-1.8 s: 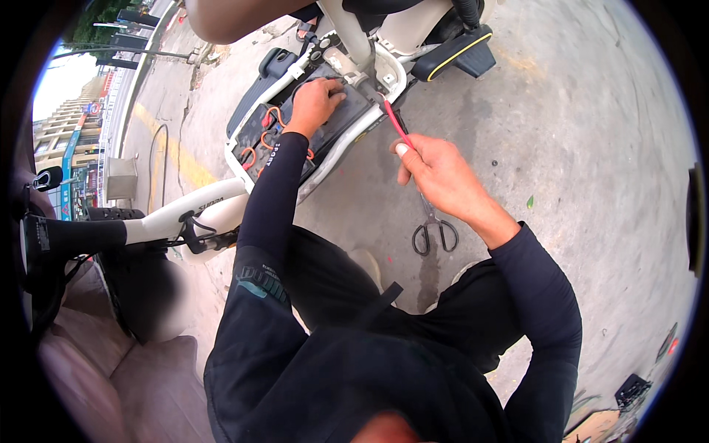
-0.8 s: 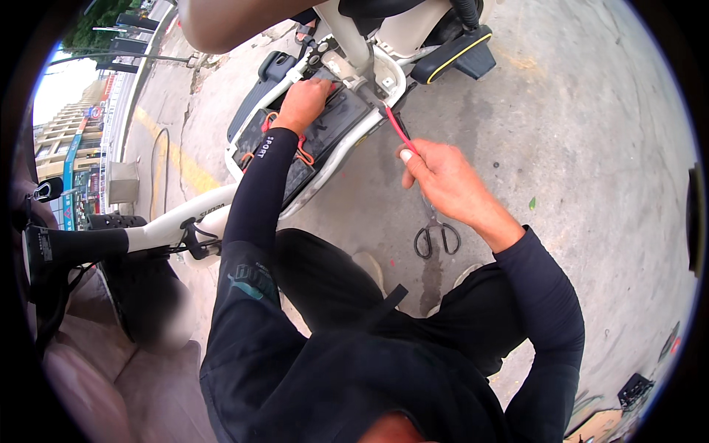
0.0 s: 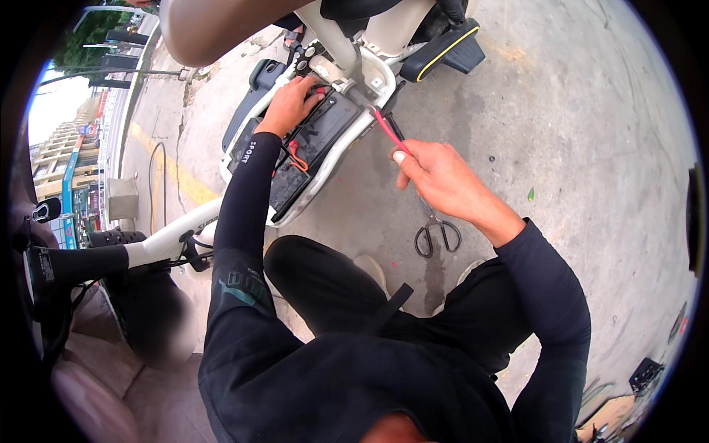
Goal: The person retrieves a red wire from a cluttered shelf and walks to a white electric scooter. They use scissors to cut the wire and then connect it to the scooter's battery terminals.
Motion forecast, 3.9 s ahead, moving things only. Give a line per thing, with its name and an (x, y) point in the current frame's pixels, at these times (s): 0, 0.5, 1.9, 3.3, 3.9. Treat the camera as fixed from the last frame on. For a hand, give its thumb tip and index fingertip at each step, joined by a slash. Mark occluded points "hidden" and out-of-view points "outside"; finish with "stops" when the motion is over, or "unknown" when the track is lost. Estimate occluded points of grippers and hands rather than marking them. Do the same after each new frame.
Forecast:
red wire: (394, 137) (393, 145) (386, 162) (362, 139) (376, 148)
left hand: (320, 93)/(317, 82) (322, 85)/(313, 81) (253, 209)/(251, 206) (253, 191)/(248, 192) (261, 209)/(257, 201)
right hand: (396, 156)/(402, 170) (395, 160)/(404, 172) (388, 177)/(392, 178) (378, 162)/(387, 163) (394, 170)/(408, 175)

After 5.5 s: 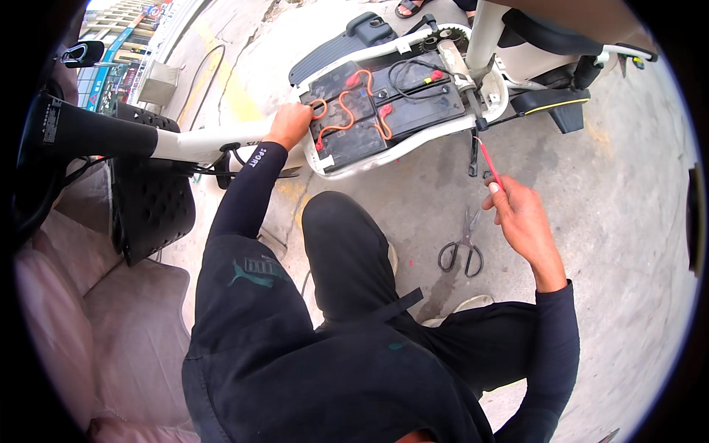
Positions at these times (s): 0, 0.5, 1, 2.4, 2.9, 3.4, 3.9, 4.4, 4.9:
left hand: (307, 116)/(303, 120) (308, 121)/(307, 123) (308, 122)/(308, 114) (303, 108)/(303, 101) (293, 102)/(294, 105) (332, 92)/(333, 86) (357, 99)/(355, 93) (356, 99)/(353, 92) (363, 103)/(363, 97)

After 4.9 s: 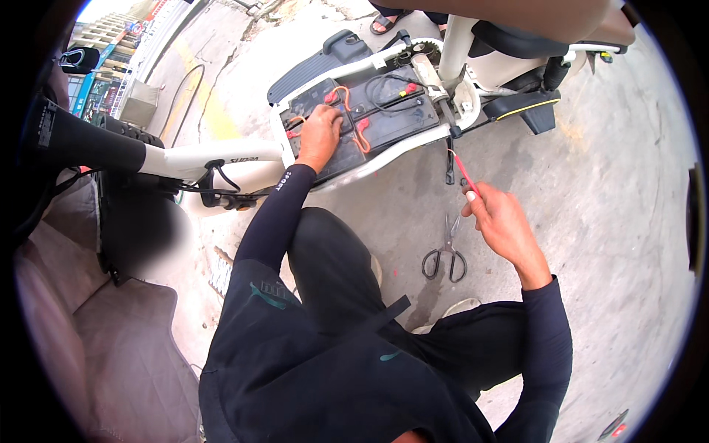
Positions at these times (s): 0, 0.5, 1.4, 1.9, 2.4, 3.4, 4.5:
red wire: (466, 177) (463, 168) (437, 152) (442, 148) (446, 155) (454, 176) (443, 179)
left hand: (340, 118)/(340, 112) (324, 98)/(323, 95) unknown
right hand: (472, 193)/(475, 205) (466, 186)/(467, 194) (441, 176)/(445, 181) (445, 177)/(448, 178) (449, 185)/(454, 186) (460, 190)/(466, 200) (450, 194)/(458, 202)

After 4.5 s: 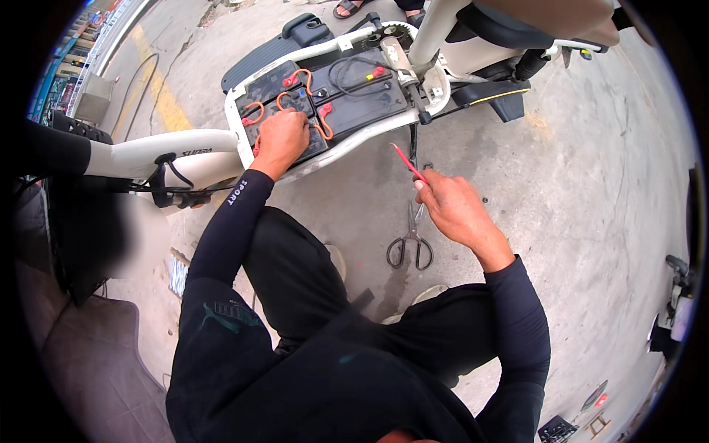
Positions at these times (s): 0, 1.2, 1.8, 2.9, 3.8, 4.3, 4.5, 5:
red wire: (412, 167) (415, 165) (311, 180) (284, 139) (274, 174) (278, 174) (278, 175) (313, 150)
left hand: (302, 125)/(300, 125) (295, 125)/(296, 121) (291, 176)/(294, 166) (258, 162)/(249, 157) (257, 164)/(254, 154) (257, 163)/(257, 153) stops
right hand: (421, 183)/(428, 190) (422, 183)/(432, 191) (319, 192)/(332, 190) (290, 145)/(299, 147) (293, 182)/(288, 170) (302, 184)/(303, 180) (303, 184)/(303, 180) (360, 147)/(360, 142)

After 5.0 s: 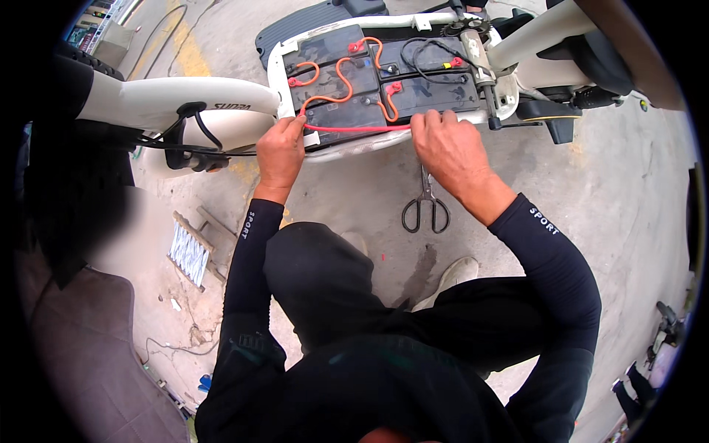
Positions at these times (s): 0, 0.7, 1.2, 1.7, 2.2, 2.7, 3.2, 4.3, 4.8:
red wire: (371, 128) (353, 90) (357, 103) (353, 113) (350, 90) (339, 33) (335, 45) (329, 37) (325, 56)
left hand: (301, 128)/(304, 118) (302, 123)/(303, 117) (302, 122)/(303, 117) (300, 123)/(302, 116) (297, 125)/(298, 116) (291, 81)/(287, 80) (282, 81)/(278, 81) (289, 81)/(286, 78) (289, 83)/(288, 79)
right hand: (427, 138)/(429, 133) (380, 88)/(392, 83) (396, 99)/(402, 98) (391, 93)/(392, 94) (405, 77)/(407, 77) (388, 39)/(401, 35) (387, 48)/(397, 44) (358, 34)/(363, 35) (351, 40)/(354, 35)

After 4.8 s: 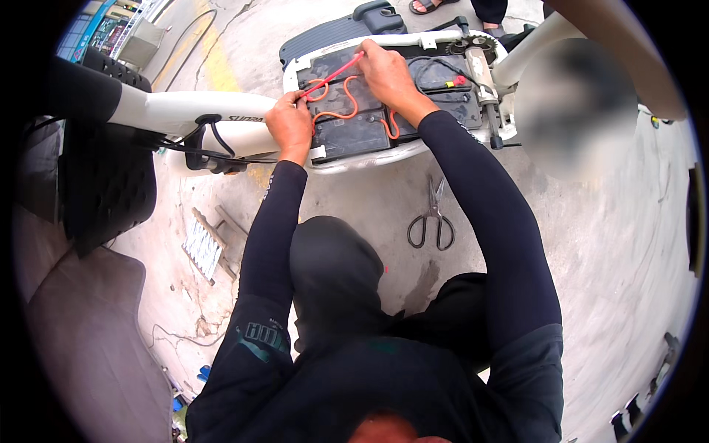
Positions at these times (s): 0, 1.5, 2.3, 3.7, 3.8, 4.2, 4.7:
red wire: (336, 74) (343, 74) (342, 77) (335, 45) stops
left hand: (302, 98)/(302, 94) (304, 96)/(304, 92) (304, 97)/(303, 93) (294, 80)/(289, 83) (295, 79)/(290, 81) (293, 76)/(288, 79) (289, 78)/(286, 80)
right hand: (359, 59)/(362, 55) (372, 61)/(377, 59) (373, 69)/(378, 67) (373, 51)/(376, 50) stops

